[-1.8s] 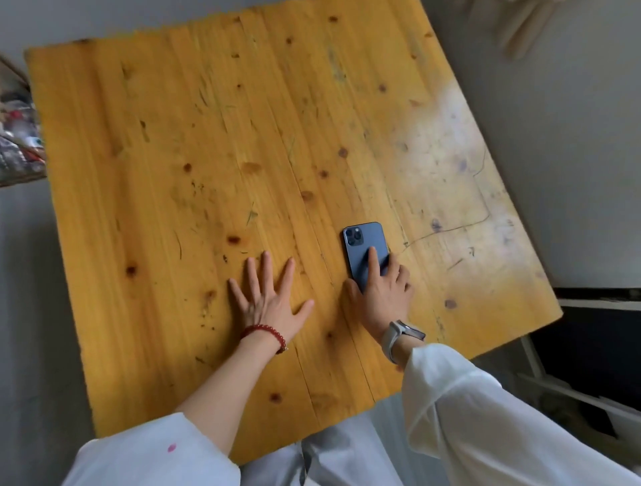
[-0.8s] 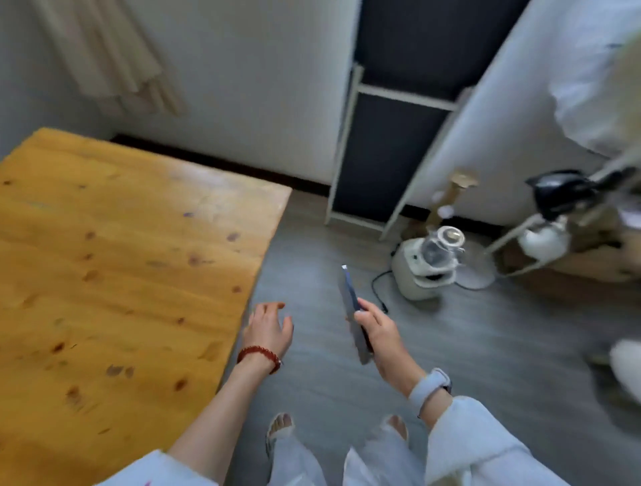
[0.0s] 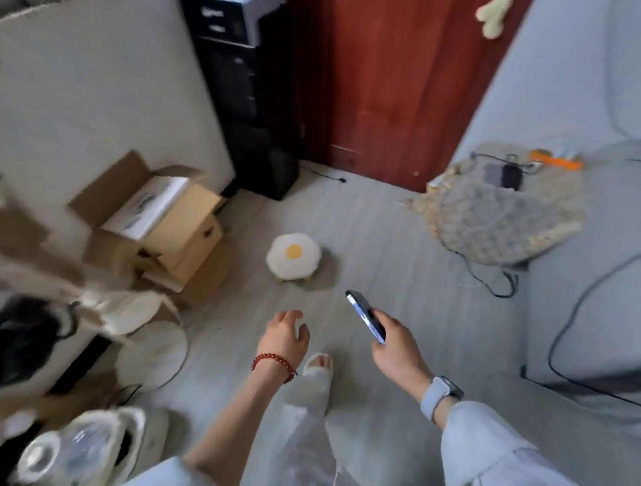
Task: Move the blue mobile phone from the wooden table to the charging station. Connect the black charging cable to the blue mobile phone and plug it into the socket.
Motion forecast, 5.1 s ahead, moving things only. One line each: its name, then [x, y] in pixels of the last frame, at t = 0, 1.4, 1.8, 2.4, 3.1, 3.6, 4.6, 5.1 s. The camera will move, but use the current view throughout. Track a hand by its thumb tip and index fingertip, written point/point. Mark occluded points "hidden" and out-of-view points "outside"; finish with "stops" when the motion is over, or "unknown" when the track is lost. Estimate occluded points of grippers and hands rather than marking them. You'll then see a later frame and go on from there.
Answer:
blue mobile phone: [367, 317] [555, 155] [543, 179] stops
black braided charging cable: [483, 157] [483, 157] [483, 157] [508, 166] [519, 147] [535, 139] [535, 145] [518, 138]
white charger plug: [528, 167] [528, 167] [528, 167] [528, 167] [535, 152] [541, 140] [544, 148] [552, 160]
left hand: [303, 323]/[300, 312] [512, 151]/[507, 154] [501, 161]/[504, 155] [514, 162]/[515, 159] [520, 142]/[519, 142] [536, 132]/[538, 135] [538, 136]/[538, 138] [524, 130]/[528, 127]
right hand: [380, 341]/[365, 311] [549, 157]/[546, 163] [530, 179]/[547, 181] [537, 174]/[548, 168] [555, 134]/[548, 131] [537, 150]/[530, 141] [541, 147]/[539, 146] [559, 136]/[555, 135]

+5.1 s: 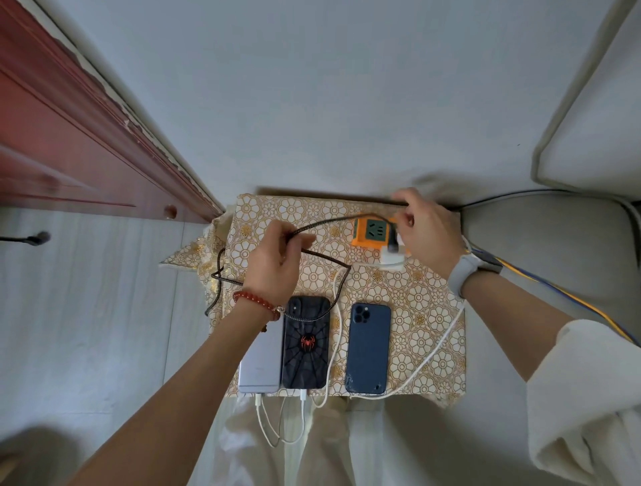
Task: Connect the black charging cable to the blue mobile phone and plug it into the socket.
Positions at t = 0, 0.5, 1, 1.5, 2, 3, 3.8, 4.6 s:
black braided charging cable: [298, 236] [326, 248] [332, 241] [324, 255] [325, 266] [311, 264] [301, 306] [180, 371]
white charger plug: [392, 258] [370, 258] [390, 225] [393, 228] [388, 226] [384, 227] [383, 229] [384, 234]
left hand: [298, 234]/[303, 237] [332, 250]/[341, 250] [332, 249]/[340, 250] [319, 261]/[322, 252] [323, 271]/[326, 261] [312, 267]/[313, 262] [298, 323]/[303, 318] [178, 336]/[202, 352]
right hand: [401, 209]/[394, 198] [379, 232]/[377, 239] [414, 206]/[406, 204] [401, 222]/[403, 215] [396, 221]/[395, 217] [394, 223]/[391, 216] [396, 227]/[388, 219] [199, 485]/outside

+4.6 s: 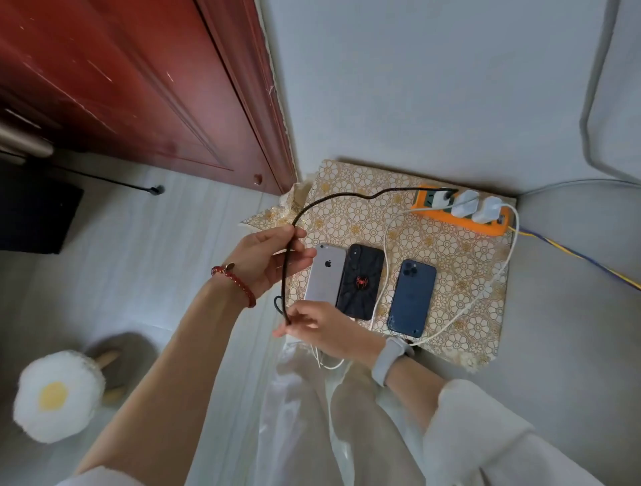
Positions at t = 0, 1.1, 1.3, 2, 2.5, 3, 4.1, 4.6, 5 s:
black braided charging cable: [289, 246] [289, 315] [255, 342] [302, 400] [248, 429] [293, 416] outside outside [332, 435]
left hand: [289, 225]/[305, 236] [297, 315]/[313, 317] [249, 334]/[265, 335] [312, 390]/[312, 399] [238, 426]/[256, 429] [316, 375]/[328, 386] [320, 427]/[329, 435] [285, 468]/[301, 471] [326, 399]/[326, 386]
right hand: [287, 328]/[284, 334] [336, 322]/[320, 332] [346, 327]/[344, 338] [286, 462]/[283, 475] [375, 355]/[373, 352] [324, 416]/[309, 419] [369, 394]/[360, 400] [337, 387]/[332, 392] [355, 367]/[357, 372]

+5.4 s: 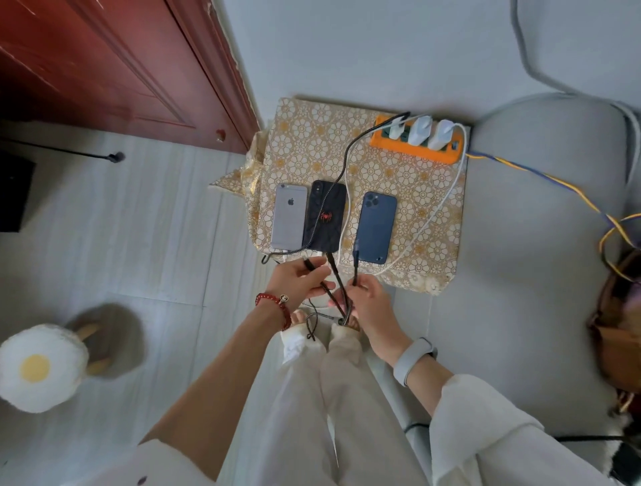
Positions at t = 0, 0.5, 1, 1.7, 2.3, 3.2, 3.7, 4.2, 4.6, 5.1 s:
blue mobile phone: [375, 227] [375, 227] [375, 227] [376, 219] [387, 214] [390, 214] [389, 214] [388, 213] [374, 220] [372, 221]
black braided charging cable: [316, 316] [341, 288] [343, 286] [303, 256] [302, 251] [305, 251] [302, 251] [301, 250] [300, 250] [289, 253]
left hand: [326, 269]/[326, 261] [345, 260]/[338, 261] [352, 253]/[350, 254] [392, 243]/[354, 222] [404, 219]/[380, 227] [407, 217]/[387, 225] [409, 215]/[387, 225] [408, 215]/[388, 226] [396, 225]/[369, 234] [369, 245]/[357, 223]
right hand: [346, 288]/[343, 285] [378, 271]/[376, 258] [379, 284]/[369, 281] [397, 288]/[403, 295] [390, 261]/[389, 277] [395, 257]/[401, 278] [395, 257]/[393, 275] [394, 253]/[391, 268] [379, 262]/[379, 280] [371, 266]/[369, 274]

